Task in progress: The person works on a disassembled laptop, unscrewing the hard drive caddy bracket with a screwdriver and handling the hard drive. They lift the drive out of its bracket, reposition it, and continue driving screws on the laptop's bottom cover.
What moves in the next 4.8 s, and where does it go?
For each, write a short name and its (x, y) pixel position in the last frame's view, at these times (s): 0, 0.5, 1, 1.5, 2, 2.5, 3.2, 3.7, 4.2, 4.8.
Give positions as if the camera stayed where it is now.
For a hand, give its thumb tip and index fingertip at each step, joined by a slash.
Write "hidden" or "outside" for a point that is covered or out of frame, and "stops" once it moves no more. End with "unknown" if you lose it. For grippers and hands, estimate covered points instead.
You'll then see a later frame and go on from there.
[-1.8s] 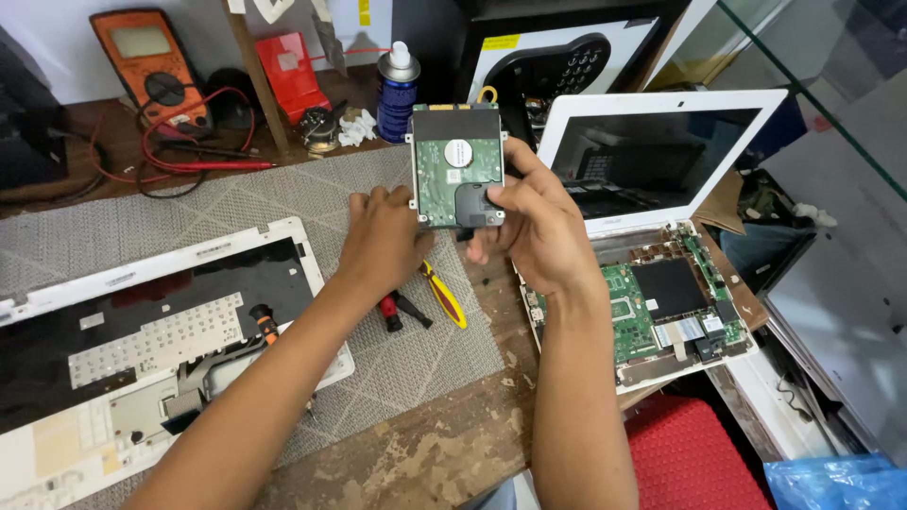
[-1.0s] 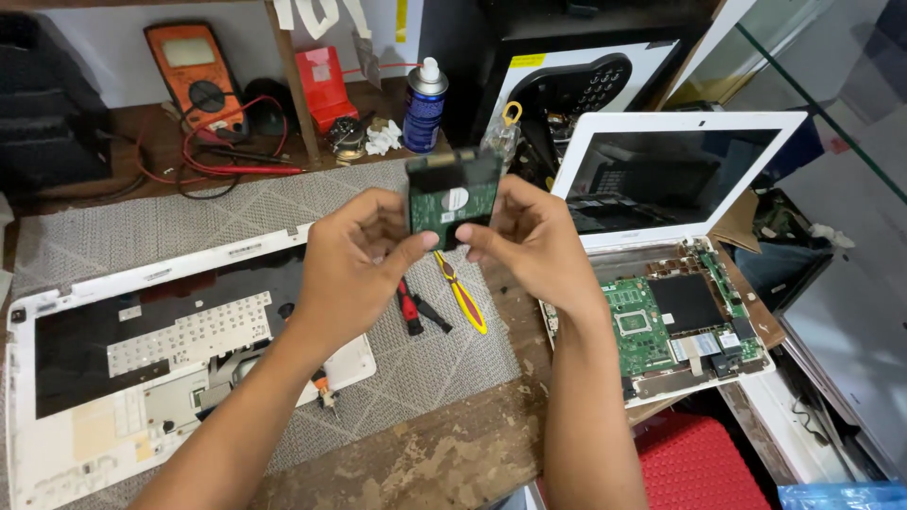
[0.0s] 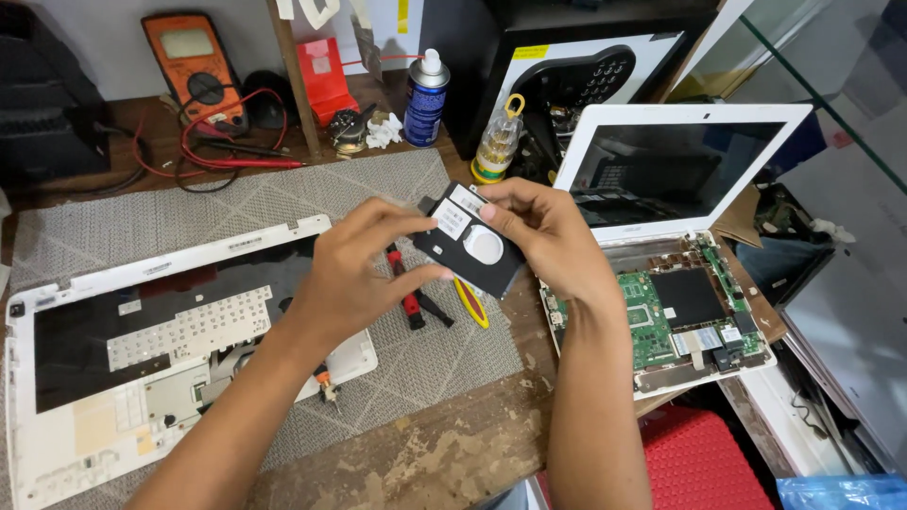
laptop hard drive: (473, 241) (525, 249) (604, 296) (593, 297) (581, 277) stops
left hand: (450, 269)/(437, 224) (449, 259)/(428, 217) (467, 287)/(455, 255) (445, 286)/(447, 265) (426, 290)/(425, 273) (428, 281)/(426, 279) stops
right hand: (475, 212)/(466, 195) (533, 223)/(533, 206) (617, 275)/(615, 265) (594, 279)/(611, 268) (461, 237)/(455, 238) (476, 224)/(474, 223) (490, 201)/(483, 199) (490, 214)/(481, 218) (520, 200)/(513, 200) (510, 202)/(509, 216)

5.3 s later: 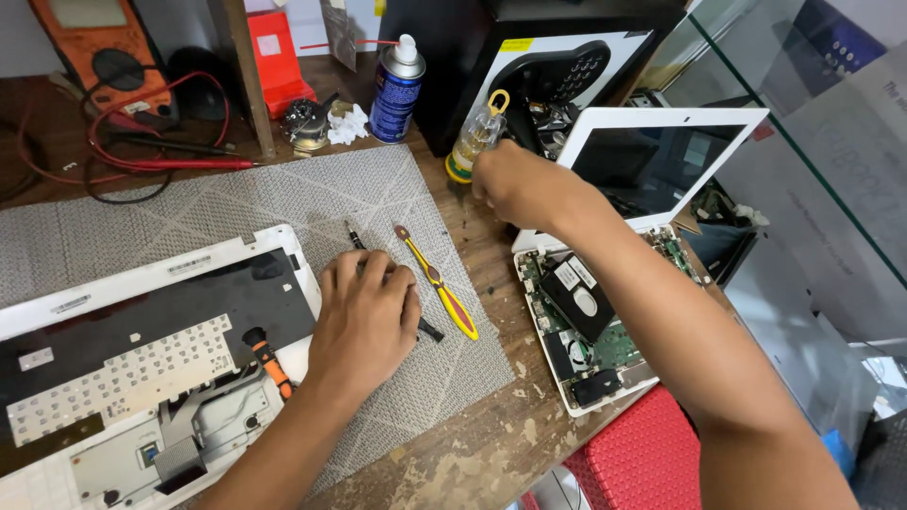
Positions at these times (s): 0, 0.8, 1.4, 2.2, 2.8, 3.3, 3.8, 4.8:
right hand: (493, 208)/(492, 208) (474, 226)/(488, 236) (463, 236)/(455, 226) (466, 228)/(464, 233) (475, 238)/(475, 236) (466, 218)/(461, 212) (453, 226)/(450, 219) (448, 235)/(447, 230)

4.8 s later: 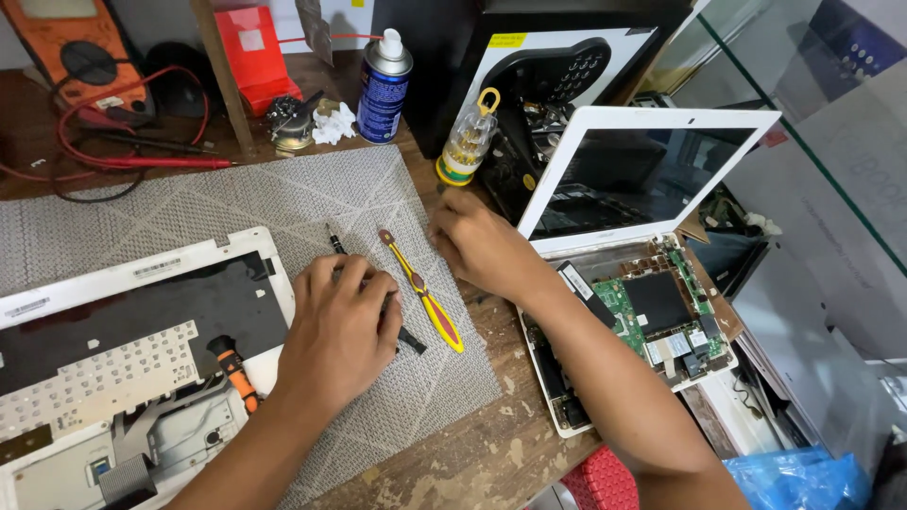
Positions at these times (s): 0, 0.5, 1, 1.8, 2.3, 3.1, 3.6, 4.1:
orange and black screwdriver: (240, 380) (240, 380) (240, 380) (240, 380) (271, 414) (377, 289) (385, 283) (429, 238)
left hand: (390, 302)/(388, 296) (391, 301)/(388, 297) (391, 300)/(386, 296) (353, 299)/(360, 278) (268, 447)/(278, 438) (393, 308)/(391, 289) (398, 302)/(397, 286) (450, 254)/(442, 227)
right hand: (435, 242)/(435, 236) (436, 241)/(439, 239) (435, 246)/(429, 244) (445, 242)/(426, 223) (439, 237)/(447, 209) (409, 274)/(422, 259) (418, 270)/(424, 263) (461, 218)/(445, 217)

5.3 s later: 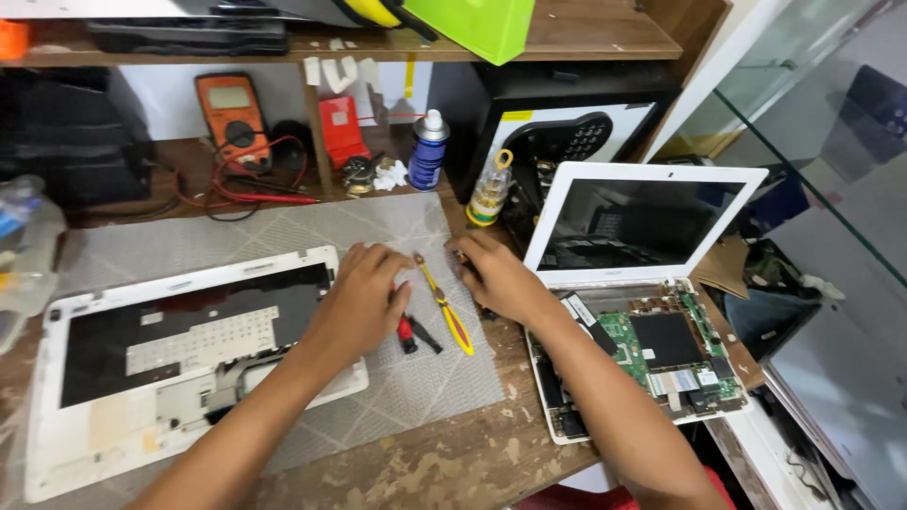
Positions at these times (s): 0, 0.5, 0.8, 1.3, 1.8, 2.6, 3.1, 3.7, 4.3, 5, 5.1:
orange and black screwdriver: (469, 275) (430, 284) hidden hidden hidden hidden (428, 260) (452, 270) (474, 279) (460, 250) (430, 268)
red and black screwdriver: (402, 323) (402, 323) (402, 323) (402, 323) (286, 292) (383, 305) (408, 311) stops
left hand: (408, 290)/(413, 269) (350, 339)/(361, 313) (236, 356)/(249, 346) (172, 375)/(181, 363) (142, 375)/(143, 357) (183, 443)/(222, 383) (350, 345)/(355, 325) (315, 325)/(332, 303) (410, 332)/(418, 315) (296, 364)/(308, 326) (252, 424)/(282, 345)
right hand: (455, 270)/(447, 251) (416, 291)/(420, 286) (394, 303)/(388, 293) (387, 308)/(394, 293) (295, 303)/(288, 281) (346, 282)/(369, 260) (403, 302)/(415, 287) (430, 285)/(434, 274) (481, 286)/(486, 272) (464, 264)/(463, 254) (435, 280)/(425, 265)

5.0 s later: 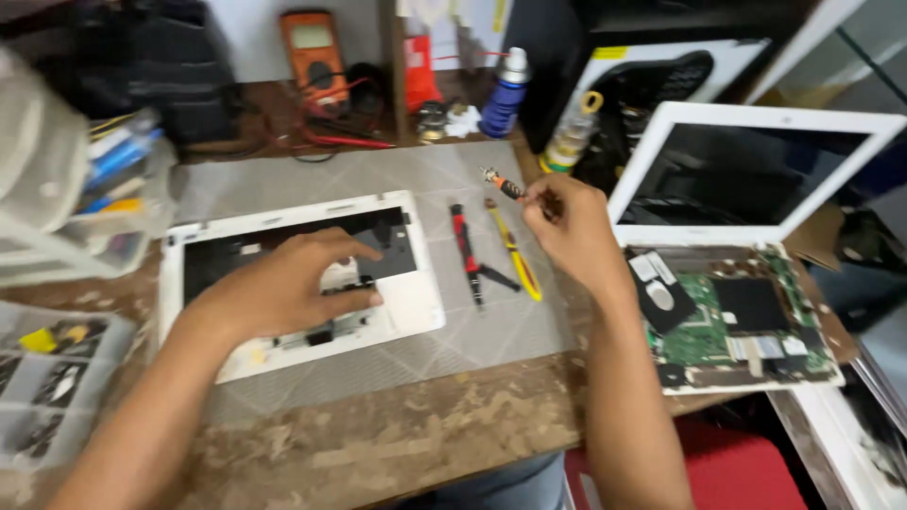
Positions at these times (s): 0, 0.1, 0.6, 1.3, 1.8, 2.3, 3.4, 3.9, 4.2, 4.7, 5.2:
orange and black screwdriver: (522, 194) (494, 211) (366, 244) (264, 271) (272, 279) (261, 275) (335, 242) (358, 232) (350, 236) (339, 243) (322, 271)
left hand: (371, 300)/(376, 265) (332, 355)/(352, 282) (283, 305)/(296, 268) (239, 305)/(244, 279) (193, 329)/(162, 343) (198, 332)/(198, 304) (220, 317)/(221, 314) (286, 371)/(282, 322) (283, 328)/(282, 308) (285, 336)/(276, 327) (286, 355)/(294, 336)
right hand: (529, 207)/(526, 197) (501, 222)/(492, 207) (359, 237)/(355, 201) (243, 278)/(239, 219) (263, 279)/(283, 237) (251, 281)/(265, 241) (327, 234)/(358, 192) (356, 209)/(384, 172) (341, 228)/(366, 175) (325, 249)/(351, 178) (311, 289)/(320, 220)

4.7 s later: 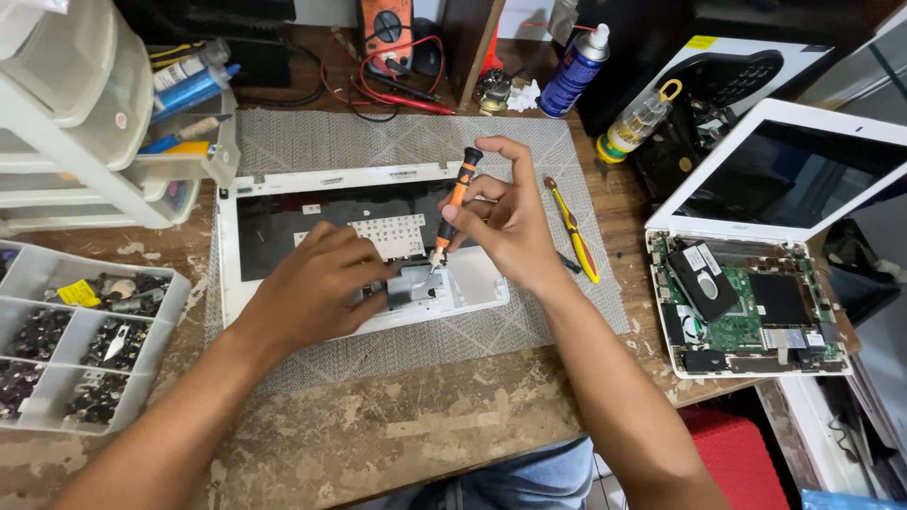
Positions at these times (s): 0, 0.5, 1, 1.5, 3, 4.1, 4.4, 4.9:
orange and black screwdriver: (453, 207) (434, 234) (439, 255) (435, 258) (430, 282) (430, 271) (432, 270) (434, 261)
left hand: (389, 295)/(384, 284) (385, 314)/(395, 295) (389, 318)/(397, 305) (389, 316)/(399, 305) (389, 316)/(400, 308) (389, 324)/(401, 318) stops
right hand: (448, 212)/(481, 142) (426, 251)/(447, 182) (432, 264)/(459, 219) (427, 274)/(453, 233) (434, 294)/(443, 260) (426, 296)/(440, 248) (429, 292)/(437, 241) (437, 285)/(451, 232)

